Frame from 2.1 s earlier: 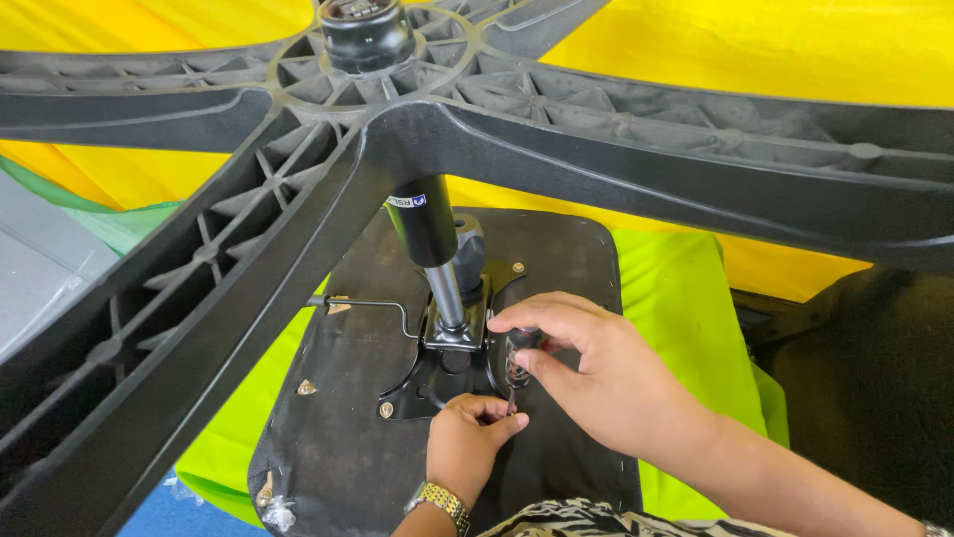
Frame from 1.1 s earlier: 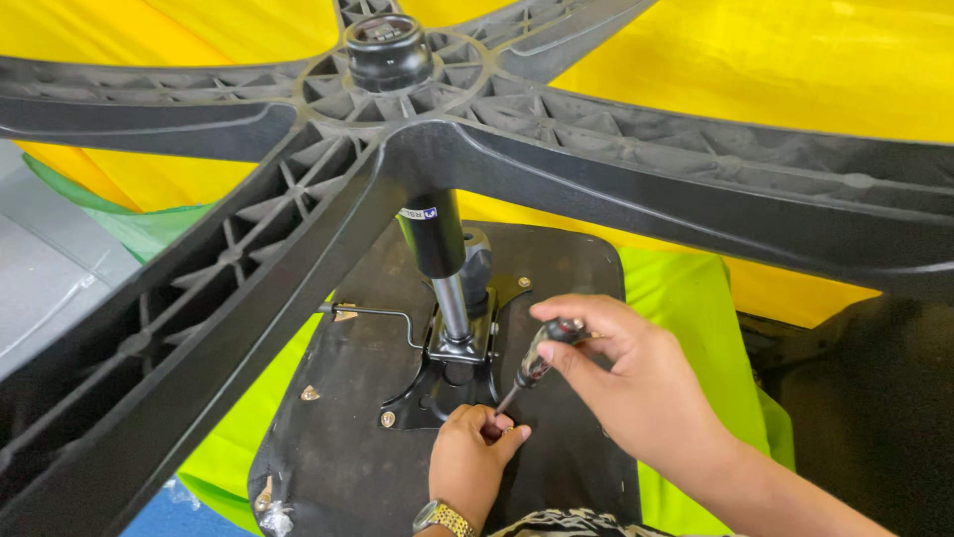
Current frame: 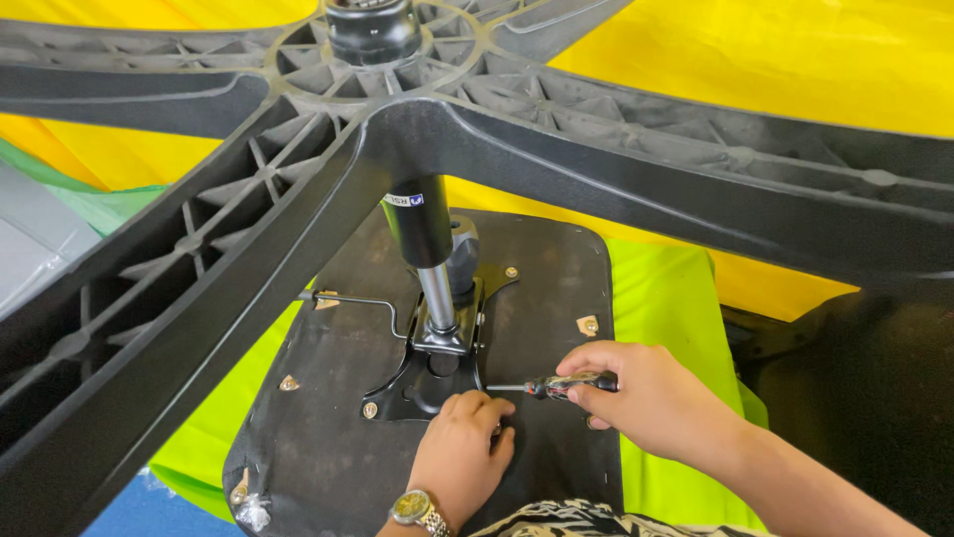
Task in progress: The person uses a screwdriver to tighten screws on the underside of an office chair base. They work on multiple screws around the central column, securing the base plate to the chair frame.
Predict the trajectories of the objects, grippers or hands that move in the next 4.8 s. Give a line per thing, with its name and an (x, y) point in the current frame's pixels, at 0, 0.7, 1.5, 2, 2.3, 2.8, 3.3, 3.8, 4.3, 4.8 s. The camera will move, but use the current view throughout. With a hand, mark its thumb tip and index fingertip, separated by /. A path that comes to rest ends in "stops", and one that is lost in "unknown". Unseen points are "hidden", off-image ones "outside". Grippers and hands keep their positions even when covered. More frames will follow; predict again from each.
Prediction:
screwdriver with dark patterned handle: (555, 386) (548, 391) (545, 370) (526, 389) stops
right hand: (559, 390)/(558, 377) (556, 403)/(553, 395) (545, 436)/(527, 379) (576, 472)/(515, 360) stops

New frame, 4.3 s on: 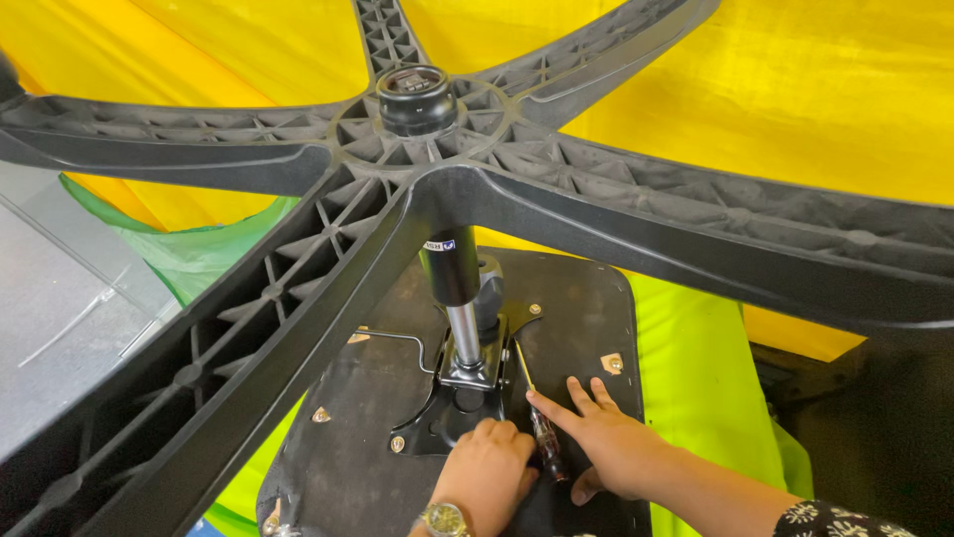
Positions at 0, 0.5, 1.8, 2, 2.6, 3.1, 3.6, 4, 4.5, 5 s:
screwdriver with dark patterned handle: (540, 422) (540, 422) (487, 373) (454, 366) (446, 381) (441, 376) (438, 378) (430, 384) (427, 385) (398, 389)
black five-legged chair base: (420, 130) (420, 130) (420, 130) (420, 130) (420, 130) (408, 120) (399, 130) stops
small metal screw: (396, 443) (396, 443) (396, 443) (396, 443) (396, 443) (396, 443) (396, 443) (396, 443) (396, 443) (421, 428)
left hand: (532, 480)/(520, 459) (532, 466)/(511, 454) (404, 430)/(396, 427) (406, 428)/(398, 427) (397, 385)/(376, 366) (304, 346)/(267, 314) (299, 364)/(287, 332) (294, 351)/(302, 334) (353, 361)/(355, 341) (424, 430)/(422, 420)
right hand: (591, 509)/(528, 396) (593, 507)/(527, 398) (496, 403)/(493, 370) (461, 386)/(459, 345) (458, 392)/(466, 363) (455, 384)/(465, 356) (448, 382)/(448, 348) (443, 390)/(442, 349) (435, 392)/(437, 348) (394, 398)/(386, 351)

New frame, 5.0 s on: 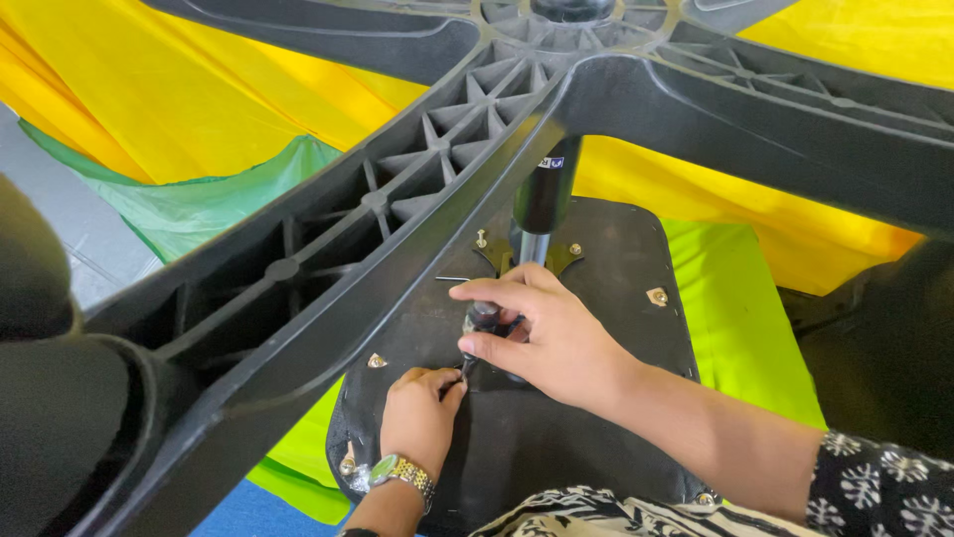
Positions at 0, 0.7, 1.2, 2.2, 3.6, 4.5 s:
left hand: (461, 387)/(456, 378) (460, 388)/(452, 389) (423, 313)/(413, 297) (385, 257)/(342, 131) (455, 377)/(454, 346) (475, 390)/(469, 384)
right hand: (472, 347)/(459, 298) (473, 338)/(462, 305) (486, 331)/(465, 293) (475, 327)/(454, 291) (471, 331)/(445, 294) (463, 342)/(442, 312)

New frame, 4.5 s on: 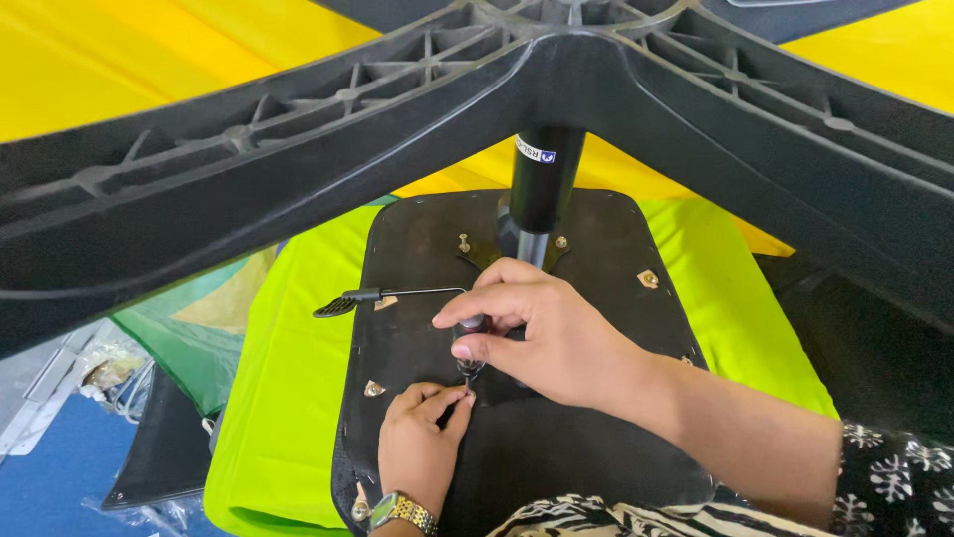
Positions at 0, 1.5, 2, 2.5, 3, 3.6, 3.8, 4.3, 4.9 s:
small metal screw: (468, 394) (459, 402) (460, 399) (461, 404) (462, 406) (465, 407) stops
left hand: (468, 399)/(462, 393) (474, 404)/(466, 395) (473, 405)/(464, 398) (472, 408)/(465, 400) (474, 411)/(466, 395) (475, 413)/(465, 399) stops
right hand: (465, 354)/(439, 324) (465, 339)/(426, 309) (462, 344)/(444, 306) (462, 355)/(447, 320) (452, 363)/(436, 319) (462, 359)/(444, 328) (476, 354)/(440, 318) (466, 357)/(432, 312) (468, 356)/(446, 311)

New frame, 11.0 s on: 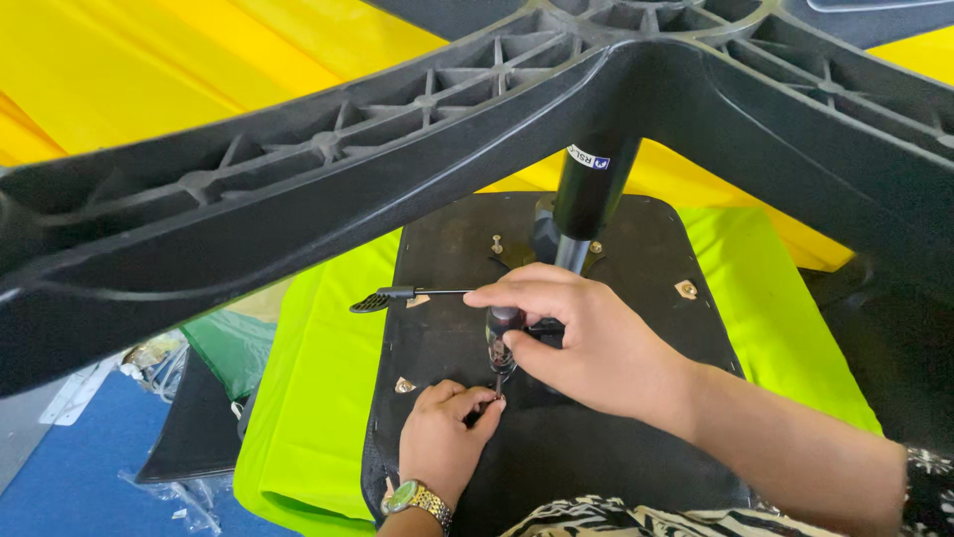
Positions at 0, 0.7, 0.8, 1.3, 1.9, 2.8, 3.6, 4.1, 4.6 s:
right hand: (513, 344)/(474, 307) (495, 358)/(477, 319) (492, 357)/(475, 328) (500, 352)/(475, 323) (507, 343)/(478, 306) (501, 345)/(481, 315) (503, 350)/(483, 322) (508, 347)/(483, 318) (508, 343)/(473, 297)

